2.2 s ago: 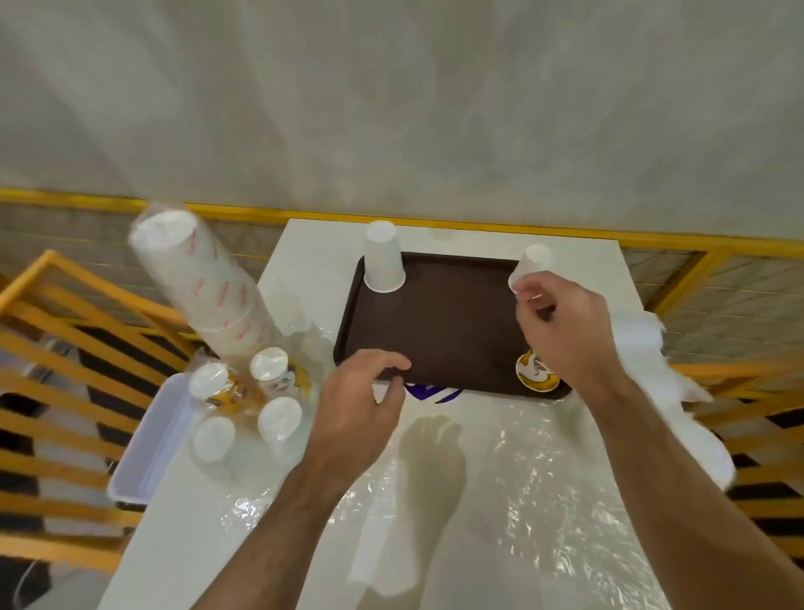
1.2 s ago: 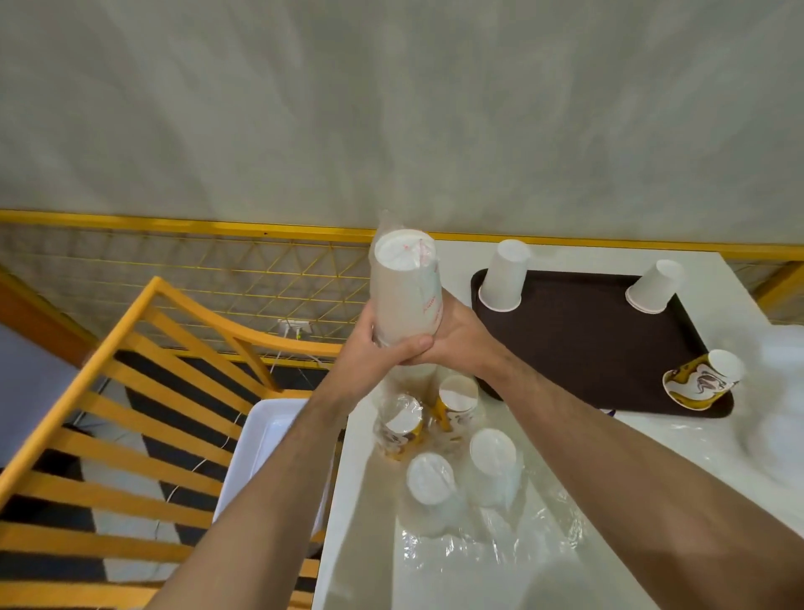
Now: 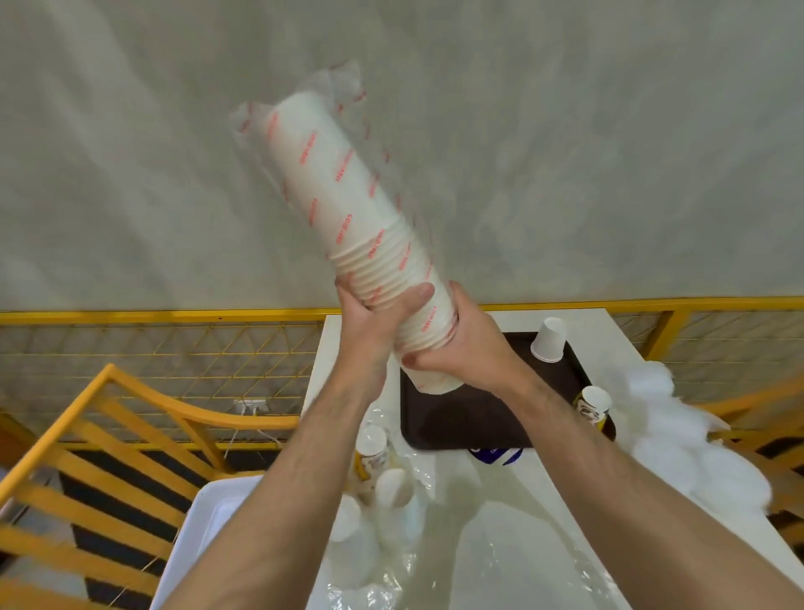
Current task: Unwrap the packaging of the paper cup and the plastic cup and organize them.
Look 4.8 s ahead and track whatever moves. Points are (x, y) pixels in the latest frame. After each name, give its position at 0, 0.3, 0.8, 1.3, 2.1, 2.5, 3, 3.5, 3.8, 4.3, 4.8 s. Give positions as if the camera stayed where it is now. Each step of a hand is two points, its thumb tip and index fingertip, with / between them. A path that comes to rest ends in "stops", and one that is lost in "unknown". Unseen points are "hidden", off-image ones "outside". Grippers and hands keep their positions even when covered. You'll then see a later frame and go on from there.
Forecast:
tall stack of large white paper cups: (362, 239) (378, 255) (397, 265) (378, 267) (411, 279) (421, 286) (429, 307) (433, 315) (427, 317) (391, 321) (327, 310)
long plastic sleeve with red print: (354, 226) (364, 242) (378, 250) (369, 261) (402, 270) (412, 276) (422, 288) (428, 293) (422, 278) (329, 248) (200, 205)
left hand: (431, 290)/(372, 258) (443, 296)/(382, 271) (463, 302)/(399, 271) (449, 298)/(376, 273) (465, 342)/(405, 291) (474, 352)/(413, 291) (456, 336)/(409, 282) (443, 312)/(403, 267) (441, 303)/(401, 261) (334, 256)/(311, 230) (183, 174)/(162, 168)
right hand: (403, 358)/(422, 292) (459, 346)/(474, 312) (525, 379)/(539, 381) (539, 432)/(529, 413) (458, 386)/(453, 305) (437, 377)/(444, 305) (432, 400)/(438, 321) (427, 401)/(428, 330) (416, 405)/(416, 333) (389, 398)/(395, 339) (336, 382)/(349, 325)

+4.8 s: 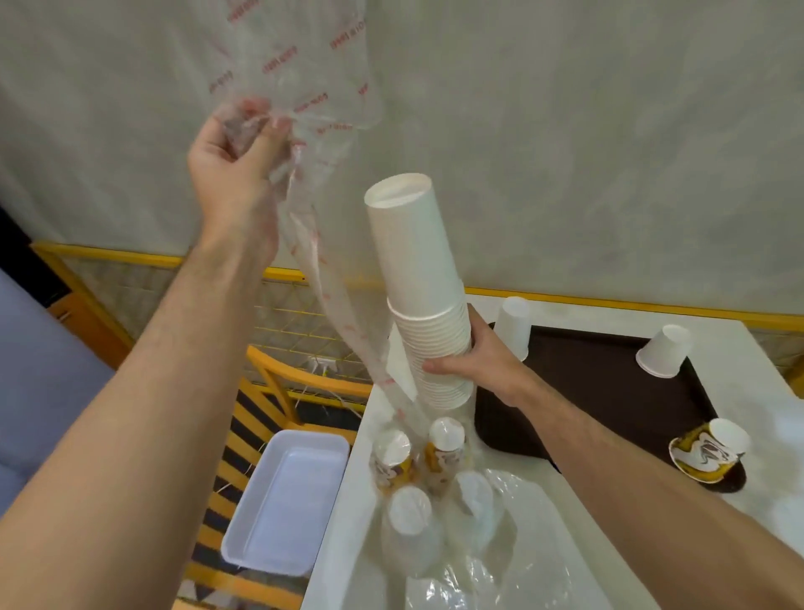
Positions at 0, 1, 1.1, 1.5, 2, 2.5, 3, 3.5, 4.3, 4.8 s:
tall stack of large white paper cups: (422, 292) (427, 343) stops
long plastic sleeve with red print: (304, 163) (312, 228) (317, 205) (467, 156) (759, 447) outside outside outside outside outside
left hand: (291, 127)/(271, 120) (327, 186)/(316, 159) (335, 161)/(320, 130) (482, 29)/outside (763, 185)/(728, 148) (730, 373)/(740, 397) (716, 474)/(692, 466) (661, 596)/(647, 580) outside outside
right hand: (420, 369)/(438, 308) (413, 405)/(439, 339) (425, 368)/(459, 308) (460, 304)/(487, 195) outside/(732, 327) outside outside outside outside outside

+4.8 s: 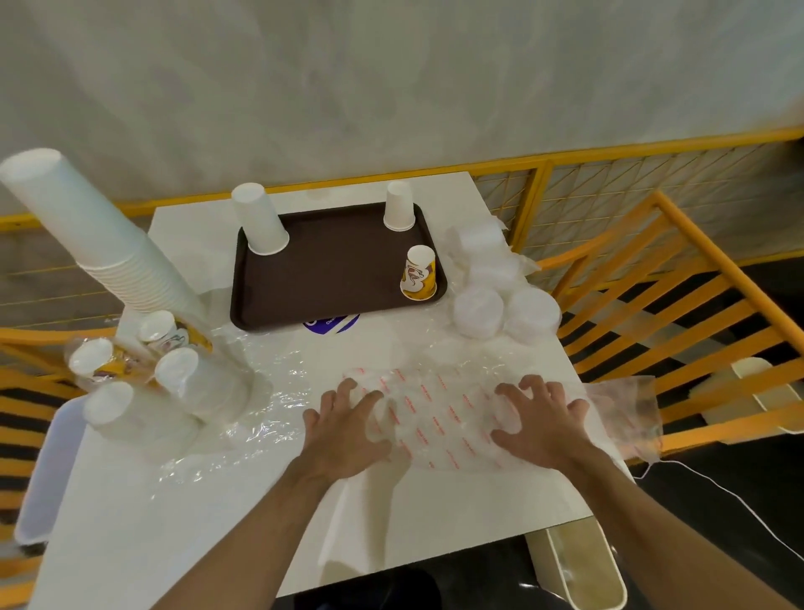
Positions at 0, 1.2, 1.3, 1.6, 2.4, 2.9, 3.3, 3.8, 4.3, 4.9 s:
long plastic sleeve with red print: (484, 418) (250, 373) stops
stack of yellow printed paper cups: (172, 336) (171, 341) (176, 335) (191, 298) (230, 224) (229, 218) (232, 225) (214, 221) (142, 233) (194, 263)
short clear plastic wrapper: (172, 336) (159, 341) (162, 334) (164, 300) (167, 216) (156, 212) (157, 219) (150, 221) (194, 219) (186, 262)
left hand: (390, 442)/(382, 394) (124, 391)/(95, 345) (123, 392)/(98, 345) (76, 332)/(66, 309) (97, 229)/(74, 228) (110, 203)/(105, 259) (77, 195)/(62, 225) (121, 234)/(139, 230) (89, 231)/(95, 221) (139, 257)/(124, 245)
right hand: (486, 427)/(496, 384) (153, 358)/(156, 324) (153, 356)/(161, 321) (176, 295)/(177, 271) (218, 210)/(226, 196) (213, 201)/(223, 183) (220, 204)/(227, 189) (211, 227)/(209, 186) (250, 193)/(246, 186) (162, 250)/(171, 221)

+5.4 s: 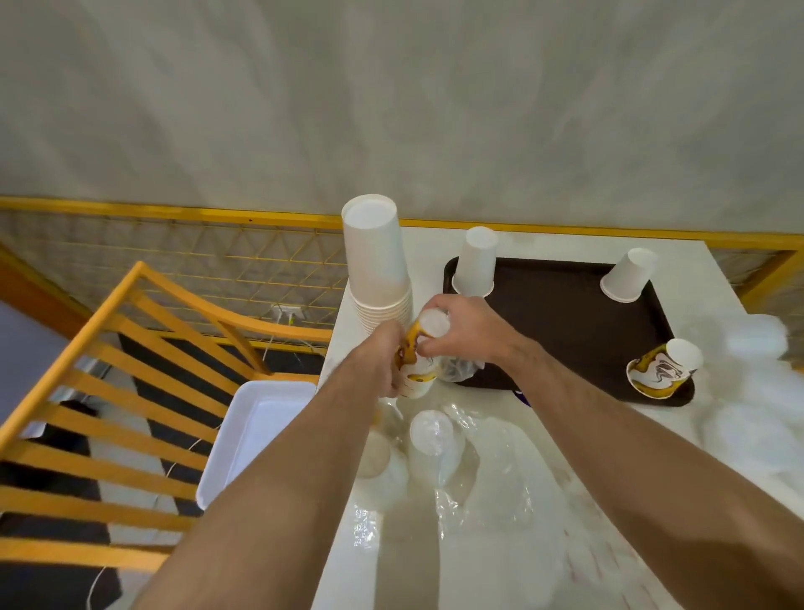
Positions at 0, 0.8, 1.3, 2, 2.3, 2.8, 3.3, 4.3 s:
stack of yellow printed paper cups: (422, 355) (413, 376) (410, 382) stops
short clear plastic wrapper: (457, 365) (456, 347) (607, 391) outside outside outside hidden hidden
stack of yellow printed paper cups: (374, 427) (374, 427) (374, 427) (374, 427) (374, 427) (374, 427) (340, 429) (295, 385)
short clear plastic wrapper: (374, 427) (374, 427) (374, 427) (374, 427) (374, 427) (374, 427) (336, 424) (295, 383)
left hand: (404, 346)/(416, 349) (405, 345)/(385, 339) (584, 387)/(547, 343) (722, 596)/(702, 501) (680, 583)/(687, 512) (615, 526)/(626, 500) (325, 412)/(325, 384) (301, 389)/(322, 381)
right hand: (418, 349)/(421, 322) (471, 326)/(478, 294) (676, 388)/(655, 346) outside outside (747, 555)/(741, 541) (385, 397)/(378, 361) (332, 375)/(337, 345)

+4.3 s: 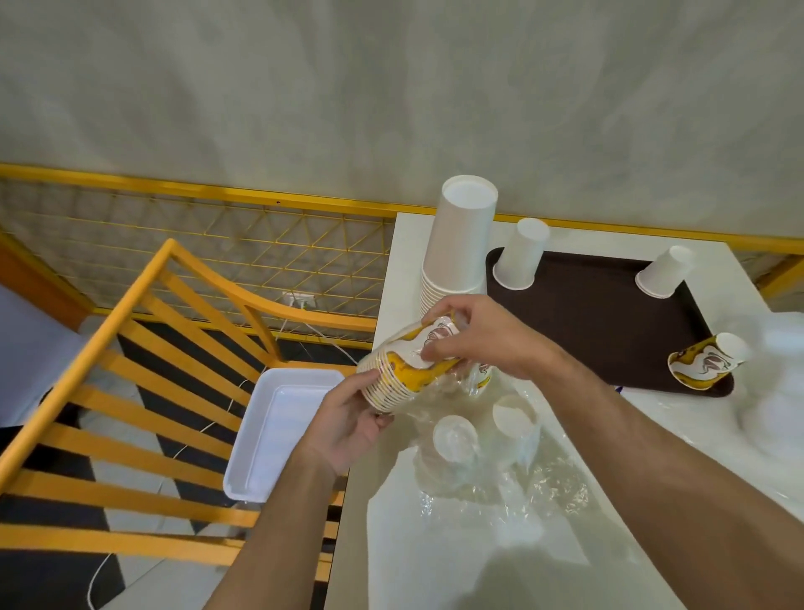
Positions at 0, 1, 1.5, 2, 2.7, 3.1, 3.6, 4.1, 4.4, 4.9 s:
stack of yellow printed paper cups: (412, 365) (478, 324) (499, 322) (495, 326) (418, 351) (427, 357) (415, 366) stops
short clear plastic wrapper: (412, 362) (460, 329) (471, 327) (493, 339) (467, 334) (445, 357) (434, 357) (441, 316) (485, 293) (703, 373)
left hand: (390, 371)/(394, 365) (417, 317)/(416, 316) (409, 321)/(422, 319) (503, 337)/(494, 328) (417, 356)/(404, 336) (408, 359)/(389, 348) (390, 374)/(399, 371) (358, 347)/(370, 353) (418, 295)/(397, 262) (687, 412)/(723, 344)
right hand: (424, 357)/(423, 328) (506, 312)/(496, 296) (532, 313)/(520, 298) (539, 326)/(523, 300) (522, 305)/(522, 297) (461, 337)/(459, 319) (433, 335)/(424, 322) (444, 288)/(441, 271) (543, 283)/(521, 259) outside/(764, 384)

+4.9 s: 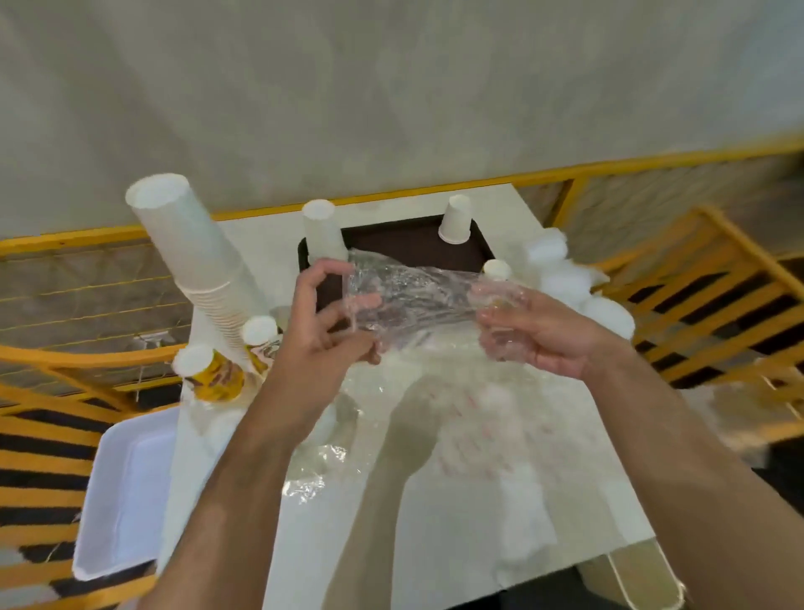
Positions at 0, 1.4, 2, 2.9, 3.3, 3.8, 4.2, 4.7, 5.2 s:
short clear plastic wrapper: (427, 302) (532, 431) (565, 417) (565, 417) hidden hidden hidden hidden hidden
short wrapped stack of white cups: (329, 425) (329, 425) (329, 425) (314, 369) (315, 312) (344, 292) (352, 289) (366, 287) (371, 285)
left hand: (374, 341)/(363, 276) (514, 459)/(504, 415) (325, 439)/(345, 423) (245, 398)/(237, 376) (286, 367)/(297, 347) (248, 327)/(255, 325) (294, 311)/(284, 310) (223, 283)/(242, 279) (291, 317)/(282, 315)
right hand: (475, 319)/(465, 297) (573, 433)/(567, 409) (415, 389)/(409, 371) (313, 361)/(325, 330) (331, 303)/(328, 282) (369, 278)/(371, 261) (369, 276)/(365, 260) (390, 275)/(384, 262) (392, 270)/(394, 255)

